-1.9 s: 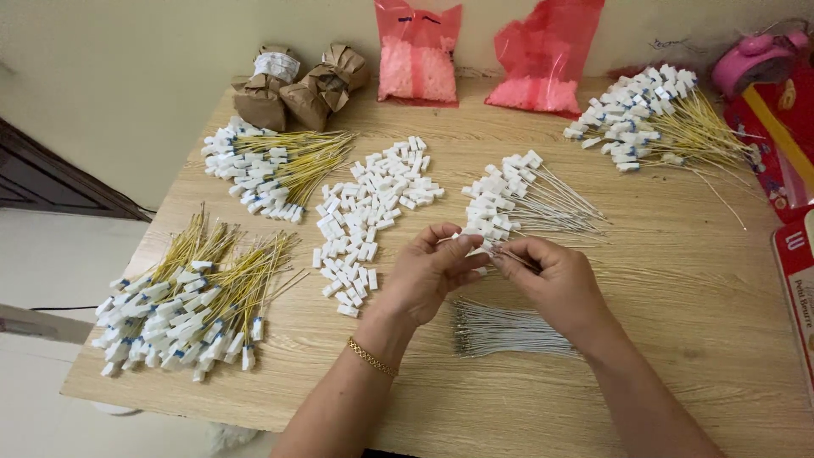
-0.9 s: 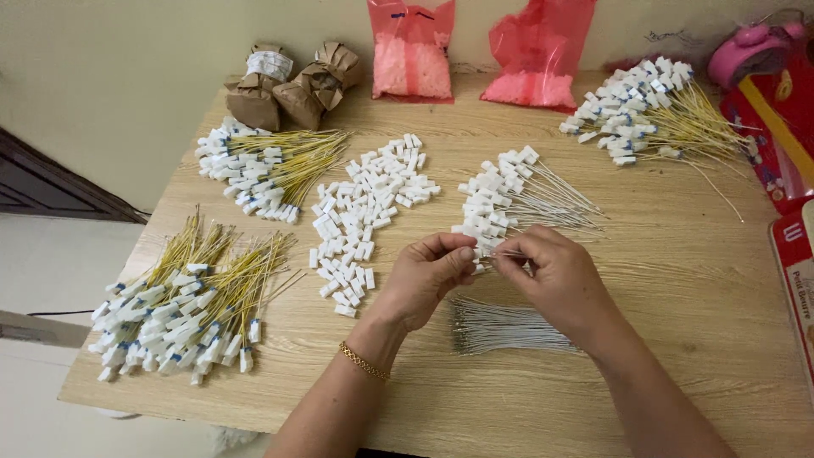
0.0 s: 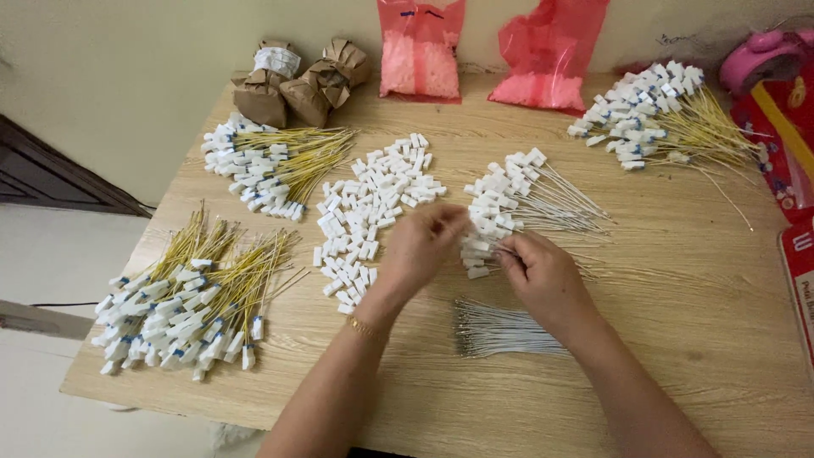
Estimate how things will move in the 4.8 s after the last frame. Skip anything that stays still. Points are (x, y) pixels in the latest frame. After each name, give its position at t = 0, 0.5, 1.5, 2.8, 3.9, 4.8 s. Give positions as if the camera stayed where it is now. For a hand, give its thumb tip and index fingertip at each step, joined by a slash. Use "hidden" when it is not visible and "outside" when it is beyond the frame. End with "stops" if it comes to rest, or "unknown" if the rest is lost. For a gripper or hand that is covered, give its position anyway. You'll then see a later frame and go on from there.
small bunch of thin grey wires: (511, 252) (529, 241) (529, 256) (522, 254) (519, 241) (527, 252)
left hand: (467, 228)/(464, 216) (427, 206)/(425, 192) (477, 252)/(481, 234) (478, 248)/(485, 237) (467, 220)/(469, 194) (443, 235)/(436, 224)
right hand: (505, 259)/(503, 255) (526, 249)/(516, 241) (511, 260)/(508, 257) (515, 255)/(512, 256) (514, 246)/(507, 239) (514, 255)/(513, 251)

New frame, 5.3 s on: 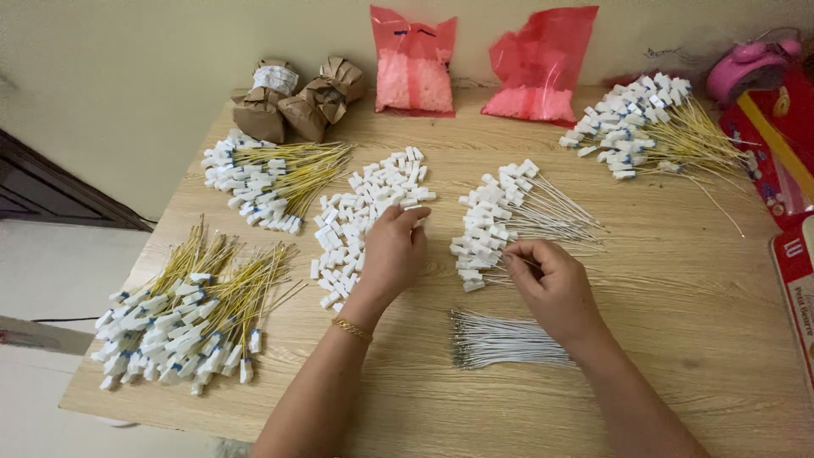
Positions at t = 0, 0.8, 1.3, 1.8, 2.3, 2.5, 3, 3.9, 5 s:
small bunch of thin grey wires: hidden hidden hidden hidden hidden hidden (478, 321) (521, 266) (520, 265)
left hand: (419, 231)/(428, 214) (473, 248)/(468, 236) (478, 250)/(465, 247) (485, 254)/(479, 237) (463, 247)/(457, 212) (401, 249)/(399, 232) (402, 254)/(398, 244) (479, 265)/(482, 252) (465, 251)/(469, 246)
right hand: (509, 264)/(505, 258) (504, 268)/(503, 264) (501, 266)/(496, 260) (499, 262)/(500, 264) (503, 260)/(504, 255) (493, 286)/(490, 277) (488, 323)/(494, 319) (504, 270)/(498, 267) (503, 274)/(507, 271)

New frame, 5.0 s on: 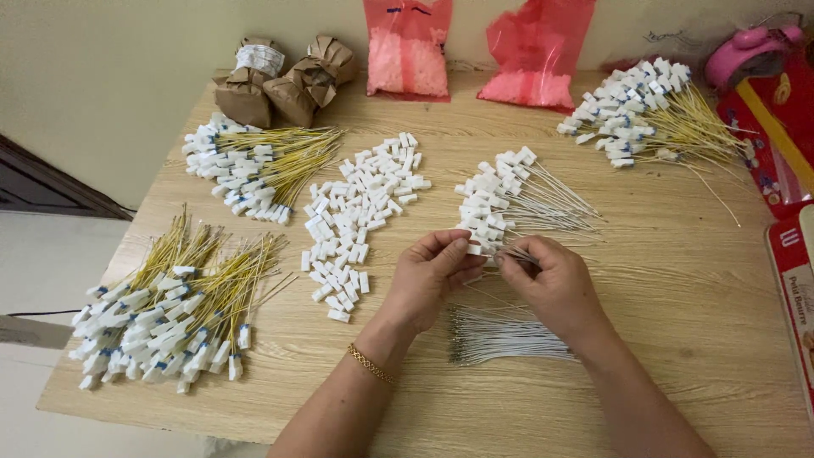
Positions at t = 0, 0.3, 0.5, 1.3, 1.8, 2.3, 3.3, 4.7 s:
left hand: (462, 241)/(466, 236) (464, 241)/(466, 239) (469, 244)/(468, 242) (471, 231)/(464, 218) (414, 219)/(412, 217) (477, 252)/(482, 241) (477, 248)/(478, 235) (467, 235)/(475, 239)
right hand: (501, 265)/(505, 262) (496, 265)/(504, 265) (498, 260)/(502, 261) (500, 250)/(500, 251) (505, 254)/(502, 237) (502, 262)/(498, 256) stops

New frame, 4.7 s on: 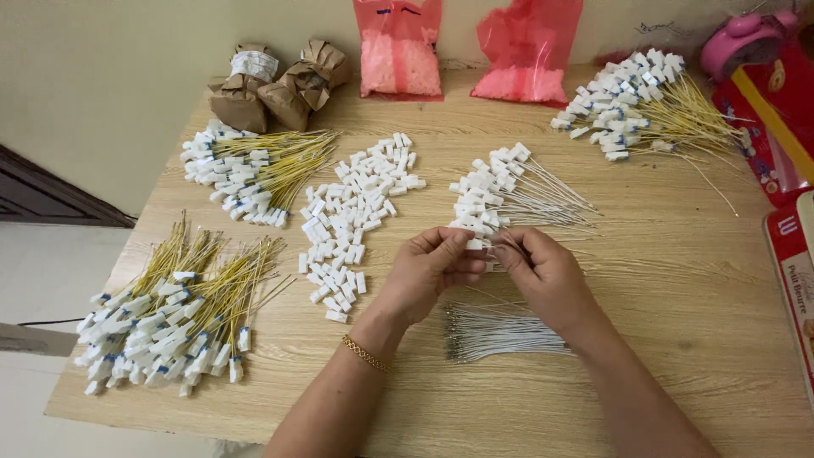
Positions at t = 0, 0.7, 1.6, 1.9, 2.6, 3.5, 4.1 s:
left hand: (459, 233)/(468, 237) (470, 233)/(470, 236) (458, 238)/(467, 227) (466, 242)/(472, 231) (470, 239)/(474, 241) (421, 187)/(421, 180) (461, 229)/(467, 209)
right hand: (503, 252)/(495, 252) (496, 253)/(492, 245) (503, 248)/(501, 240) (501, 255)/(500, 249) (496, 253)/(492, 249) (511, 239)/(499, 227) (502, 253)/(500, 242)

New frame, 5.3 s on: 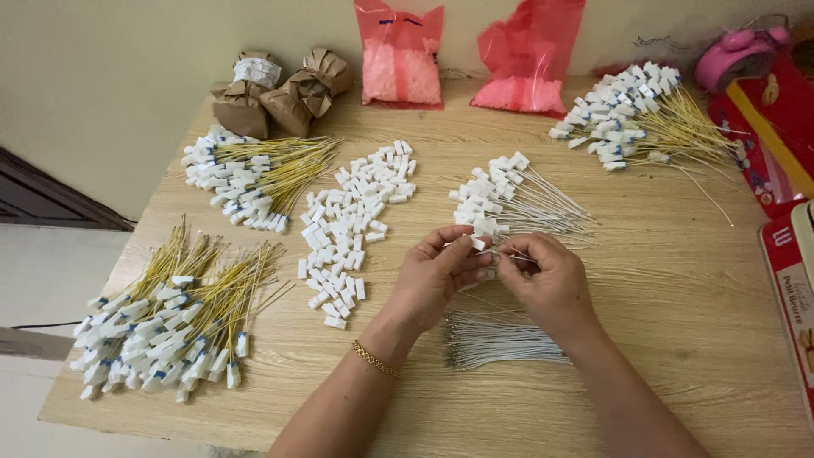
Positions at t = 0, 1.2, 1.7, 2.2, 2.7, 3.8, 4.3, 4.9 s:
small bunch of thin grey wires: (515, 256) (506, 240) (517, 252) (512, 259) (504, 264) hidden hidden hidden
left hand: (465, 236)/(468, 229) (393, 230)/(389, 214) (416, 253)/(420, 232) (477, 269)/(473, 247) (478, 274)/(476, 254) (414, 230)/(419, 210) (386, 234)/(387, 229) (455, 243)/(461, 227)
right hand: (497, 262)/(502, 256) (508, 244)/(499, 233) (503, 250)/(499, 247) (499, 262)/(495, 255) (494, 263)/(487, 260) (489, 280)/(489, 273) (480, 297)/(494, 298) (496, 267)/(494, 259)

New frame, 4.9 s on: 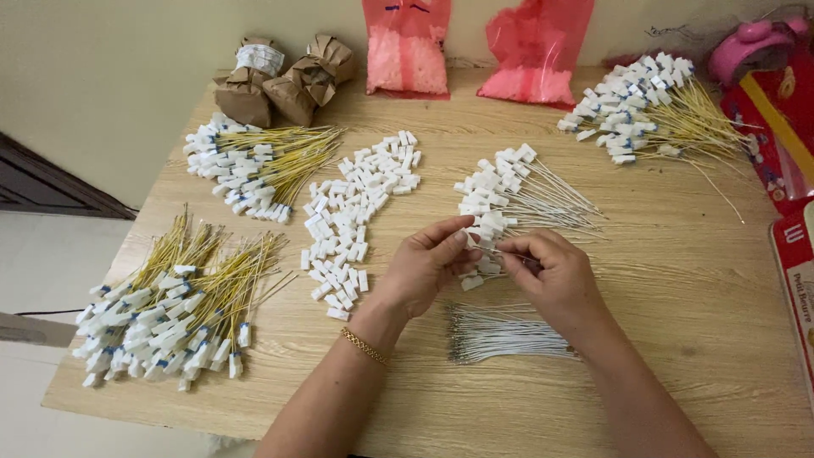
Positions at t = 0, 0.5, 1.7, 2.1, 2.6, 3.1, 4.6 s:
small bunch of thin grey wires: hidden hidden hidden hidden hidden (474, 318) (519, 258)
white plastic connector: (472, 233) (480, 249) (480, 244) (487, 244) (491, 215) hidden hidden
left hand: (461, 235)/(467, 220) (479, 259)/(480, 243) (469, 238)/(475, 234) (477, 241)/(479, 237) (485, 221)/(488, 209) (355, 242)/(358, 228) (492, 255)/(489, 250)
right hand: (502, 260)/(501, 252) (509, 257)/(503, 253) (505, 252)/(498, 247) (501, 257)/(497, 254) (487, 308)/(490, 294) (487, 328)/(501, 321) (505, 268)/(506, 271)

